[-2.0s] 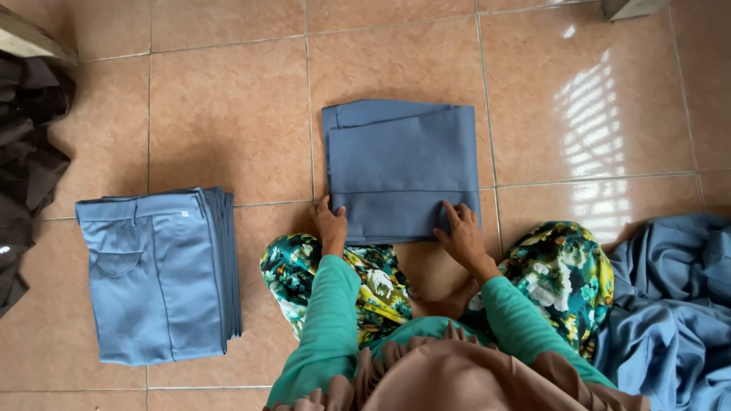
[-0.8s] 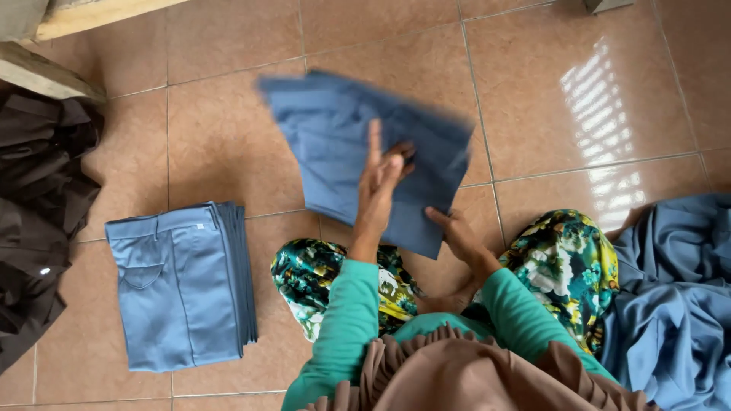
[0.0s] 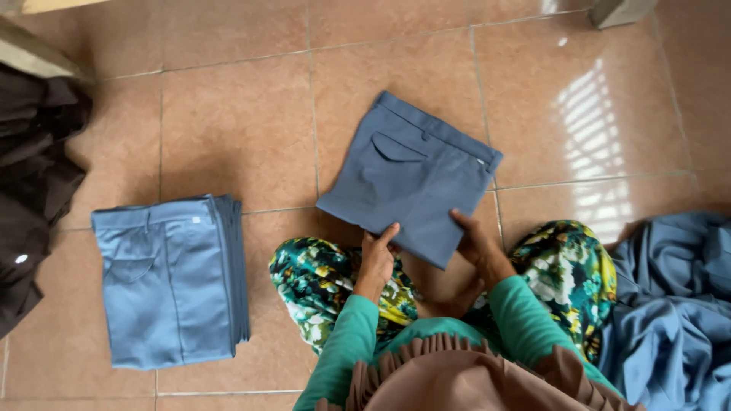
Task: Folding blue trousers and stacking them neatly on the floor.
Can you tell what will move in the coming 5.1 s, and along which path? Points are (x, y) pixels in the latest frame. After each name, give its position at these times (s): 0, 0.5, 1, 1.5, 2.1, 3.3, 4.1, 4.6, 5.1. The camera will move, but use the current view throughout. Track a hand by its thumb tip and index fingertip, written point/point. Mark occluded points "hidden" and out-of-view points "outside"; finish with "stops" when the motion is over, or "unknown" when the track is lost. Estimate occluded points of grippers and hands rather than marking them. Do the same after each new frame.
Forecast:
blue trousers: (411, 179) (357, 202) (101, 272) (164, 272) (157, 273) stops
left hand: (402, 221)/(381, 215) (297, 228)/(292, 220) (120, 354)/(106, 346) (182, 341)/(169, 350) (209, 270)/(162, 270) (405, 192)/(384, 166) (661, 290)/(676, 249) (720, 278)/(691, 254) (554, 183)/(545, 173)
right hand: (450, 208)/(449, 206) (426, 146)/(426, 139) (165, 190)/(171, 168) (203, 220)/(215, 195) (220, 235)/(201, 209) (427, 180)/(445, 156) (706, 292)/outside (673, 286)/(704, 277) outside

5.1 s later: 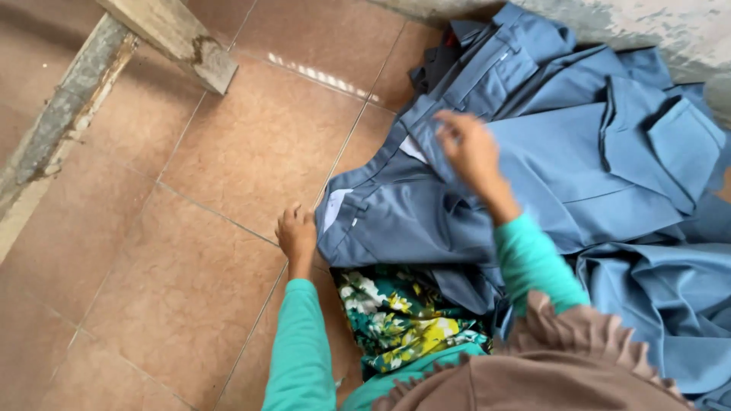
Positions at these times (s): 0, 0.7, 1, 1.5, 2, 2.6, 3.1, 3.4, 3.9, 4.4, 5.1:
blue trousers: (520, 183) (474, 185) (440, 206) (409, 191) (293, 198) (186, 322) (174, 338) (167, 361) (189, 361) (170, 376) (202, 342)
left hand: (314, 208)/(304, 206) (302, 196)/(289, 170) (307, 267)/(285, 218) (235, 204)/(234, 214) (205, 332)/(205, 320) outside (194, 378)/(220, 377) outside outside (226, 378)/(204, 370) (243, 367)/(204, 370)
right hand: (435, 136)/(434, 122) (378, 183)/(370, 168) (337, 258)/(339, 256) (390, 228)/(396, 223) (313, 235)/(316, 233) (261, 333)/(263, 335) (241, 334)/(235, 329) (286, 283)/(247, 277) (293, 284)/(259, 266) (266, 288)/(246, 292) (330, 209)/(331, 208)

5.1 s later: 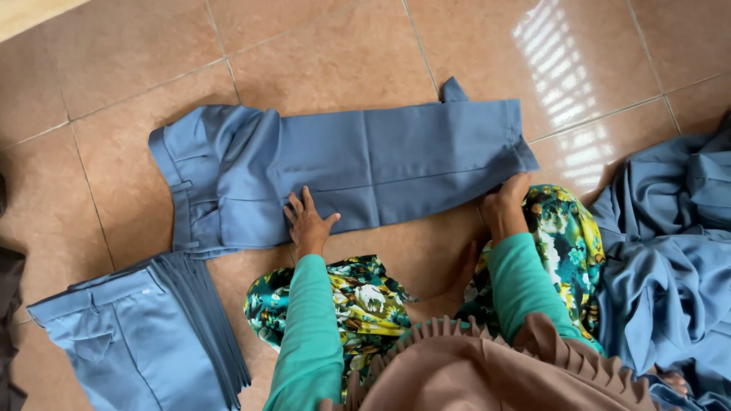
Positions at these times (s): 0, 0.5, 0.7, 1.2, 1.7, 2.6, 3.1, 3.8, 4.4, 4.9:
blue trousers: (343, 171) (333, 172) (328, 171) (327, 173) (327, 171) (328, 168) (375, 159) (334, 161) (334, 164) (407, 172)
left hand: (336, 215)/(302, 189) (327, 217)/(287, 195) (323, 214)/(281, 194) (322, 213)/(279, 195) (321, 212)/(279, 195) (323, 220)/(282, 191) (406, 234)/(405, 185) (326, 175)/(340, 174) (341, 207)/(332, 185) (432, 204)/(432, 193)
right hand: (524, 157)/(511, 155) (498, 136)/(498, 133) (487, 139)/(489, 124) (498, 143)/(512, 145) (472, 167)/(488, 156) (475, 153)/(506, 145) (554, 102)/(553, 90) (389, 178)/(385, 147) (467, 166)/(478, 150) (480, 133)/(476, 99)

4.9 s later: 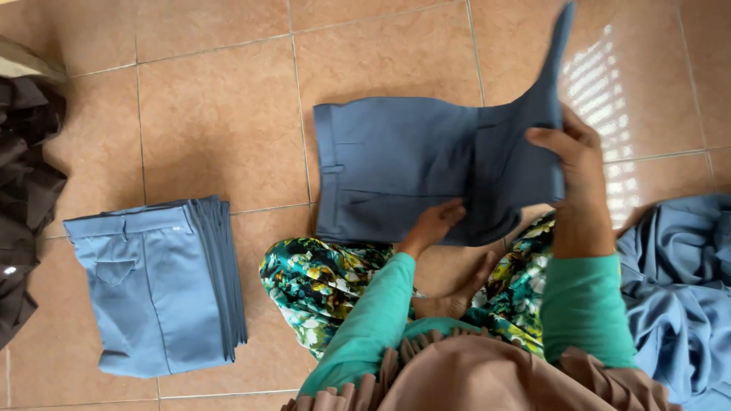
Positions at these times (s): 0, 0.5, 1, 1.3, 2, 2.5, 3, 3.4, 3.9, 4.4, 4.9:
blue trousers: (440, 169) (410, 172) (411, 173) (400, 185) (396, 171) (395, 176) (370, 211) (115, 248) (150, 284) (157, 276) (139, 294)
left hand: (454, 209)/(455, 200) (353, 195)/(350, 203) (365, 216)/(340, 211) (357, 216)/(366, 216) (414, 202)/(411, 202) (398, 223)/(384, 233) (331, 245)/(335, 228) (79, 344)/(73, 315) (183, 344)/(176, 347) (188, 345)/(179, 353) (193, 307)/(143, 316)
right hand: (524, 136)/(526, 106) (432, 215)/(440, 188) (440, 250)/(448, 207) (446, 246)/(444, 206) (435, 233)/(438, 222) (439, 231)/(435, 221) (433, 157)/(435, 155) (173, 127)/(171, 108) (198, 218)/(203, 185) (215, 223)/(222, 185) (202, 251)/(173, 223)

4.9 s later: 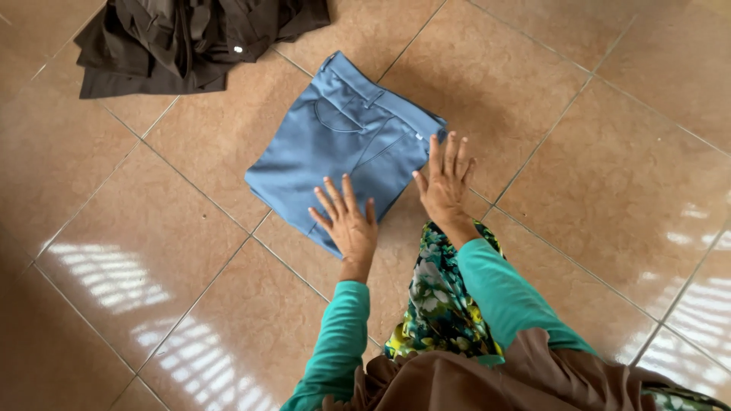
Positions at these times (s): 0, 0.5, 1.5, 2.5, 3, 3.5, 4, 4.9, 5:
left hand: (370, 203)/(343, 177) (468, 192)/(458, 160) (582, 270)/(576, 228) outside outside outside outside outside outside
right hand: (417, 170)/(434, 135) (496, 186)/(526, 159) (604, 277)/(643, 269) outside outside outside outside outside outside

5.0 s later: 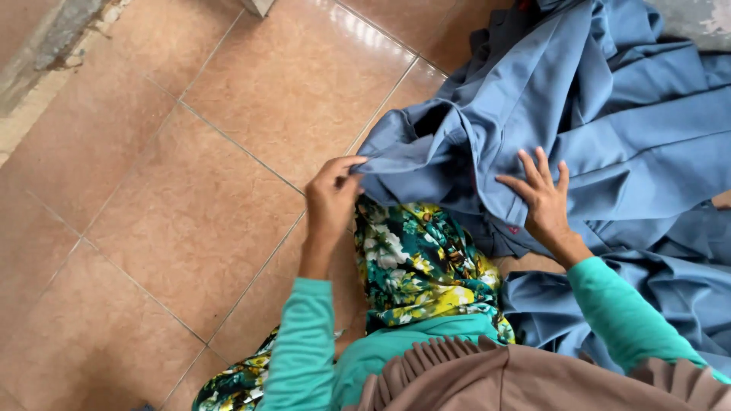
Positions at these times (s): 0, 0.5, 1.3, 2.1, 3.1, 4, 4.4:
blue trousers: (485, 137) (434, 169) (424, 186) (363, 195) (265, 238) (212, 283) (209, 282)
left hand: (360, 174)/(365, 161) (328, 226)/(322, 215) (273, 248)/(278, 251) (224, 277)/(231, 292) (194, 365)/(191, 371) (152, 364)/(138, 390) (256, 273)/(248, 260)
right hand: (521, 203)/(501, 175) (382, 113)/(407, 117) (297, 259)/(299, 257) (333, 246)/(337, 245) (288, 281)/(264, 277) (324, 176)/(305, 169) (315, 171)/(302, 168)

